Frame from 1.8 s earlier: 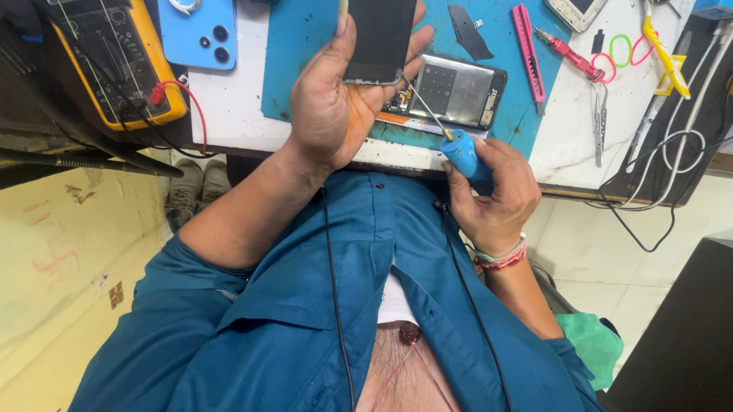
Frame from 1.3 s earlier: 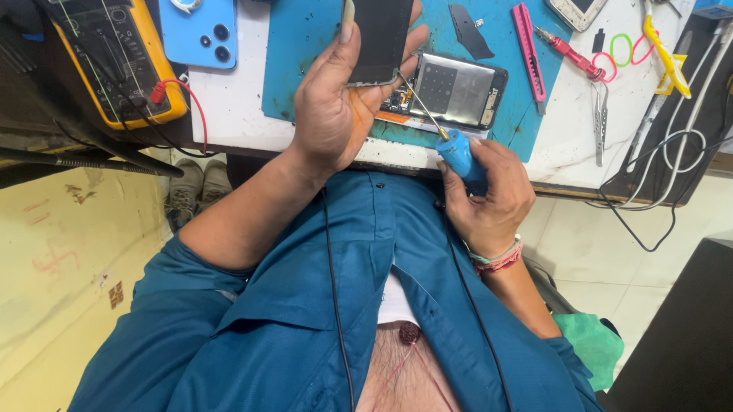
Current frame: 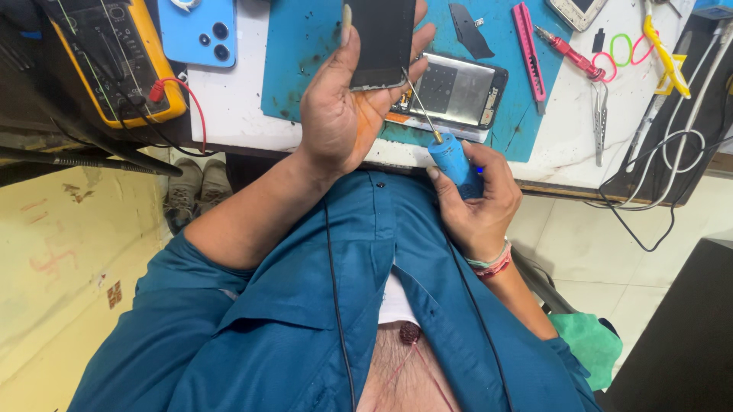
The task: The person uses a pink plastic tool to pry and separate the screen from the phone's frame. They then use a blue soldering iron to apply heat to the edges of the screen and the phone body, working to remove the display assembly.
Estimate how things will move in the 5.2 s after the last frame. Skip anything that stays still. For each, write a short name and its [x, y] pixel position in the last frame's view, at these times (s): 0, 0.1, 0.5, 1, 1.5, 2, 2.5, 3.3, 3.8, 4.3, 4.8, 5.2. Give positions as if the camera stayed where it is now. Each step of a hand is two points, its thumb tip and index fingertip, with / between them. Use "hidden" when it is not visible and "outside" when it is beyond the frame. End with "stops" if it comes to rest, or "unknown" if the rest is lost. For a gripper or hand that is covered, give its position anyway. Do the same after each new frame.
black phone display panel: [380, 27] [380, 28] [378, 27] [379, 27] [376, 25] [378, 25] [379, 25] [387, 25] [392, 24] [398, 21] [415, 29] [355, 31]
blue electric tool with thin metal tip: [452, 161] [452, 162] [451, 160] [450, 162] [447, 162] [443, 164] [442, 165] [435, 164] [431, 164] [428, 162] [451, 120] [455, 158]
left hand: [343, 35]/[394, 8] [341, 35]/[393, 8] [341, 34]/[391, 9] [341, 34]/[393, 7] [337, 29]/[388, 3] [335, 28]/[391, 4] [339, 26]/[396, 1] [349, 32]/[403, 9] [356, 34]/[407, 12] [358, 32]/[414, 14] [402, 68]/[446, 25] [287, 6]/[383, 1]
right hand: [436, 166]/[467, 147] [436, 167]/[466, 147] [433, 167]/[464, 147] [432, 170]/[459, 147] [431, 171]/[458, 149] [427, 175]/[451, 149] [425, 177]/[448, 148] [419, 178]/[442, 148] [416, 179]/[438, 150] [415, 179]/[437, 148] [440, 141]/[450, 102] [433, 165]/[463, 138]

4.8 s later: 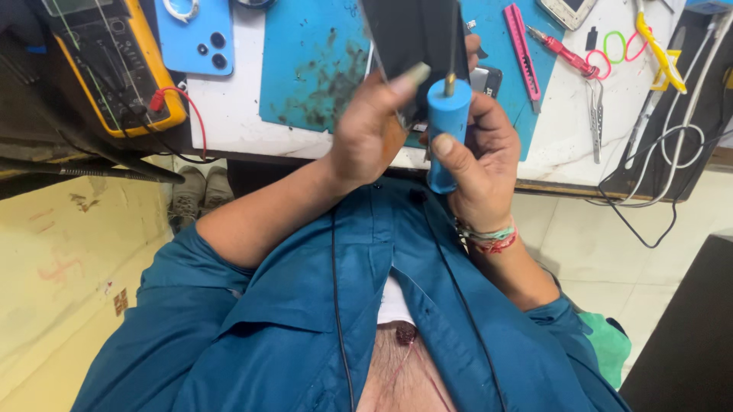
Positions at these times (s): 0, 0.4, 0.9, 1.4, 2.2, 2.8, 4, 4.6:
black phone display panel: [410, 32] [350, 34] [344, 35] [346, 37] [349, 39] [352, 37] [352, 42] [355, 45]
blue electric tool with thin metal tip: [448, 121] [453, 159] [435, 170] [435, 171] [434, 171] [432, 172] stops
left hand: [397, 70]/[441, 27] [284, 11]/[378, 5] [267, 17]/[374, 6] [268, 18]/[379, 8] [274, 16]/[375, 9] [272, 14]/[377, 4] [274, 23]/[386, 24] [280, 20]/[387, 29]
right hand: [437, 142]/[446, 103] [432, 166]/[461, 139] [419, 180]/[447, 156] unknown

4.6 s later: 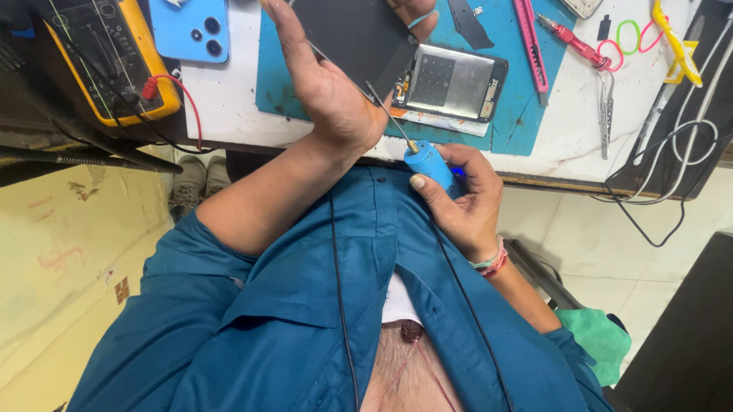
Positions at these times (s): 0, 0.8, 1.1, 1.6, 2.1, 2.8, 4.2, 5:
left hand: [268, 1]/[383, 11] [263, 9]/[375, 5] [254, 7]/[366, 28] [262, 6]/[385, 9] [258, 3]/[376, 4] [257, 10]/[389, 5] [263, 33]/[375, 26] [279, 44]/outside

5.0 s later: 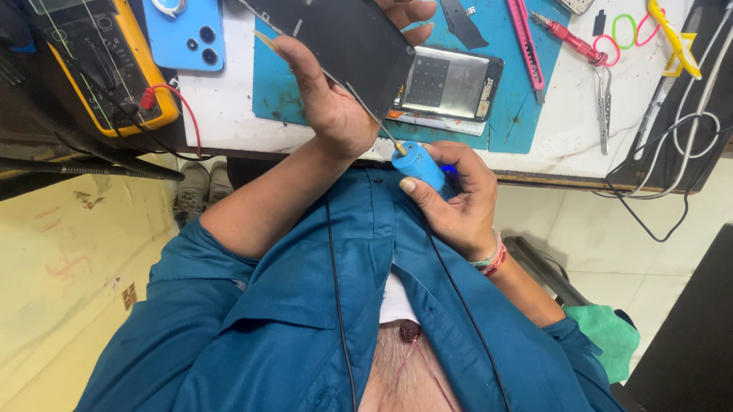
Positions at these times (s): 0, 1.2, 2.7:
black phone display panel: [337, 34] [364, 36] [395, 44]
blue electric tool with thin metal tip: [420, 169] [415, 157] [419, 148]
left hand: [270, 55]/[387, 3] [319, 62]/outside [382, 94]/[438, 31]
right hand: [405, 182]/[425, 153] [402, 173]/[419, 143] [410, 166]/[422, 133]

